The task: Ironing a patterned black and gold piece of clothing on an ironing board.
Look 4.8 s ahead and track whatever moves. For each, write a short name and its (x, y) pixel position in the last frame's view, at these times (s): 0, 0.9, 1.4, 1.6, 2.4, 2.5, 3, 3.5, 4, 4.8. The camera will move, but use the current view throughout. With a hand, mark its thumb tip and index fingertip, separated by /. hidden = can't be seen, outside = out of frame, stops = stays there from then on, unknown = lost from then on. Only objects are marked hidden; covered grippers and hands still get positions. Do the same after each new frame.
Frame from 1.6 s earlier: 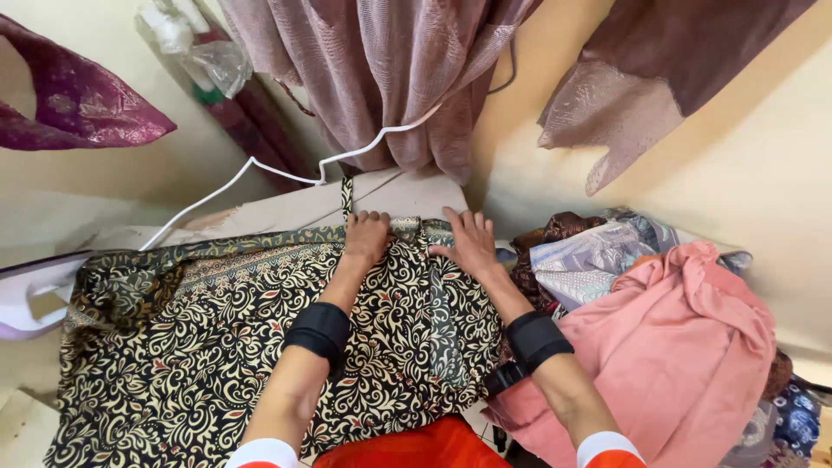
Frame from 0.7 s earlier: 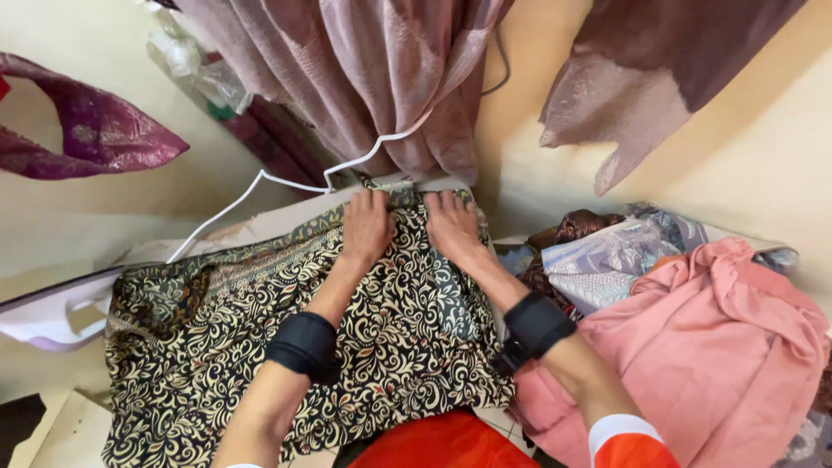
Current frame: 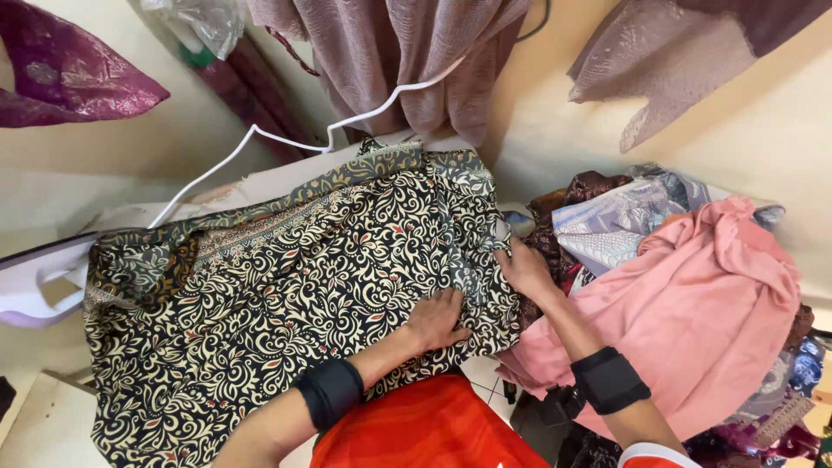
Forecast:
black and gold patterned garment: (299, 296) (231, 311) (199, 316) (212, 305) (181, 340) (196, 337) (345, 274) (386, 272) stops
left hand: (466, 327)/(458, 302) (264, 313)/(265, 308) (52, 437)/(6, 453) (104, 429)/(66, 442) (116, 448)/(109, 444) (177, 426)/(167, 423) (443, 358)/(433, 347) (375, 296)/(372, 292) (293, 226)/(277, 223) (276, 254)/(282, 230)
right hand: (490, 257)/(503, 247) (205, 264)/(188, 250) (59, 287)/(29, 260) (58, 264)/(48, 256) (49, 194)/(28, 192) (98, 169)/(77, 173) (402, 114)/(373, 96) (414, 183)/(411, 158) (299, 381)/(311, 362) (287, 338)/(297, 329)

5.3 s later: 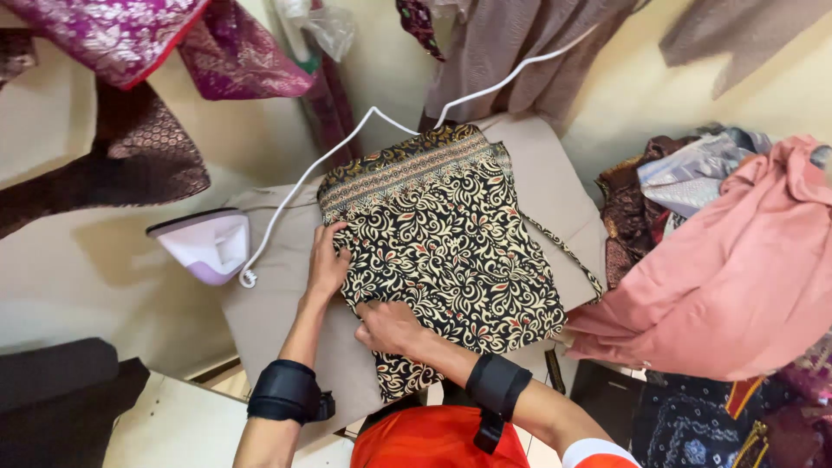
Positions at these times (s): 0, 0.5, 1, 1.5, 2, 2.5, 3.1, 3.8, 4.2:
white and purple iron: (208, 244) (208, 244) (199, 225) (374, 104) (484, 157) (435, 195) (460, 177) (411, 154) (379, 172)
left hand: (342, 250)/(343, 223) (284, 294)/(284, 286) (240, 332)/(244, 323) (350, 280)/(351, 271) (404, 279)/(376, 254) (411, 294)/(378, 261) (451, 285)/(425, 247) (445, 286)/(422, 251) (403, 278)/(366, 239)
right hand: (364, 327)/(368, 315) (279, 269)/(282, 256) (209, 273)/(204, 257) (397, 148)/(380, 118) (487, 170)/(492, 146) (420, 191)/(425, 166) (450, 182)/(455, 162) (394, 160)/(401, 138) (347, 182)/(361, 150)

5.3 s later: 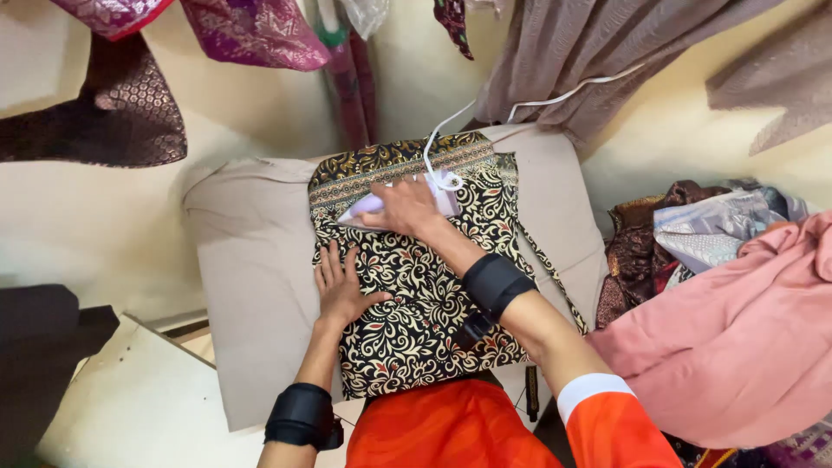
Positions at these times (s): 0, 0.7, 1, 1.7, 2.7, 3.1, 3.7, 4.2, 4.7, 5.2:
white and purple iron: (400, 205) (413, 213) (363, 218) (419, 224) (487, 235) (506, 250) (514, 293) (502, 282) (522, 268) (526, 330)
left hand: (390, 298)/(351, 246) (391, 306)/(357, 269) (384, 316)/(352, 278) (430, 326)/(415, 288) (405, 333)/(374, 296) (406, 335)/(373, 298) (416, 338)/(378, 305) stops
right hand: (358, 219)/(374, 193) (385, 220)/(400, 197) (333, 227)/(348, 202) (390, 231)/(407, 210) (477, 206)/(501, 183) (499, 224)/(507, 197) (503, 268)/(512, 239) (491, 253)/(498, 226) (511, 238)/(519, 213) (517, 301)/(525, 274)

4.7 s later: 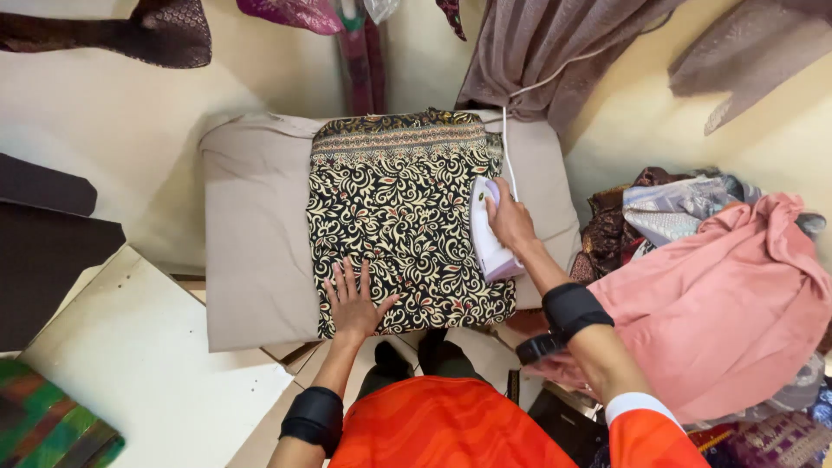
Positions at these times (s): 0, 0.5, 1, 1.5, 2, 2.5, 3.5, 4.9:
white and purple iron: (495, 229) (496, 286) (483, 280) (503, 259) (459, 301) (469, 220) (438, 182) (389, 178)
left hand: (397, 297)/(361, 260) (394, 298)/(359, 261) (416, 298)/(397, 264) (440, 311)/(425, 272) (417, 310)/(410, 276) (427, 293)/(416, 269) (397, 249)/(394, 215) (354, 240)/(337, 188)
right hand: (486, 199)/(495, 178) (489, 259)/(497, 234) (477, 254)/(487, 229) (502, 232)/(511, 212) (451, 275)/(459, 247) (464, 187)/(473, 164) (427, 156)/(434, 134) (380, 151)/(385, 128)

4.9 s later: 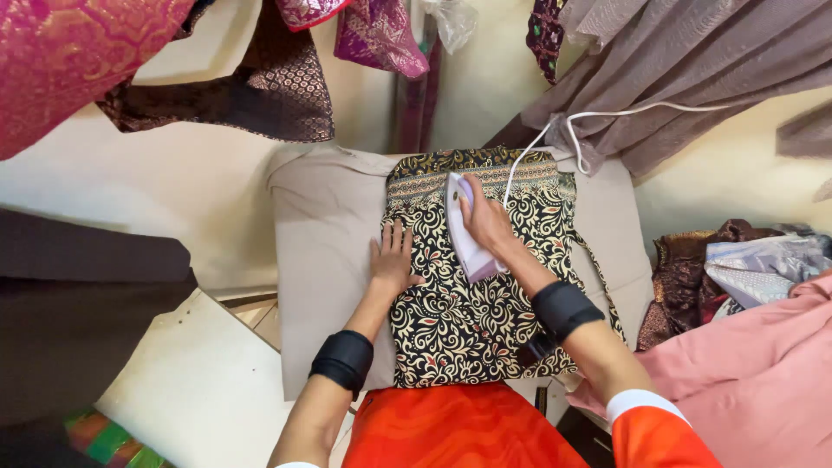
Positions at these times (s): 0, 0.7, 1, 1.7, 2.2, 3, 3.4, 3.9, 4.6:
white and purple iron: (471, 227) (458, 261) (442, 219) (431, 226) (431, 302) (421, 314) (412, 275) (427, 340) (422, 354)
left hand: (424, 284)/(407, 228) (405, 283)/(405, 224) (405, 285)/(396, 221) (409, 283)/(387, 226) (384, 273)/(381, 245) (407, 363)/(365, 303) (412, 369)/(371, 311) (405, 373)/(367, 320) (367, 348)/(381, 315)
right hand: (462, 199)/(468, 174) (450, 238)/(455, 212) (432, 188)/(439, 162) (419, 199)/(423, 171) (421, 280)/(423, 251) (406, 290)/(405, 261) (394, 246)/(396, 220) (408, 314)/(411, 285) (410, 328)/(414, 297)

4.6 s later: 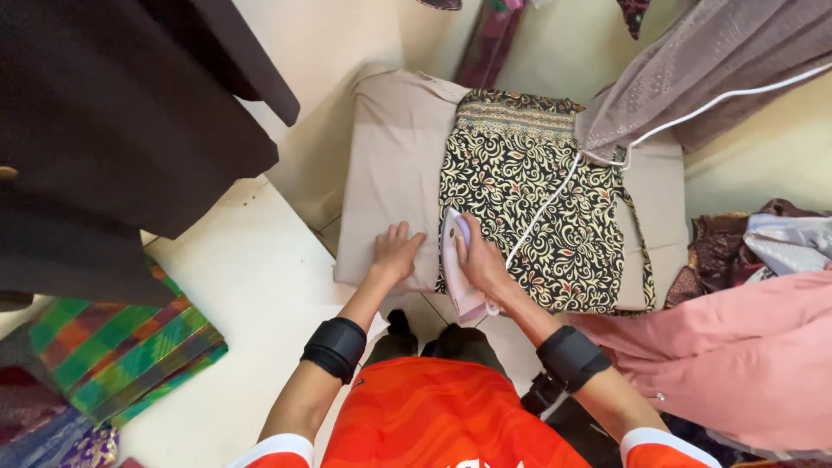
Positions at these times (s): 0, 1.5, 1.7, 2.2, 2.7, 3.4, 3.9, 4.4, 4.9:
white and purple iron: (464, 266) (496, 287) (502, 264) (511, 288) (515, 239) (538, 234) (565, 284) (573, 272) (588, 253)
left hand: (405, 264)/(423, 237) (453, 267)/(451, 243) (458, 283)/(453, 245) (450, 293)/(450, 247) (452, 293)/(450, 249) (449, 293)/(447, 249) (439, 273)/(442, 245) (436, 269)/(436, 251) (431, 284)/(435, 251)
right hand: (458, 239)/(467, 213) (494, 261)/(505, 235) (501, 239)/(514, 215) (511, 265)/(523, 242) (515, 208)/(528, 186) (538, 202)/(550, 181) (562, 264)/(570, 240) (567, 246)/(576, 223) (587, 224)/(598, 200)

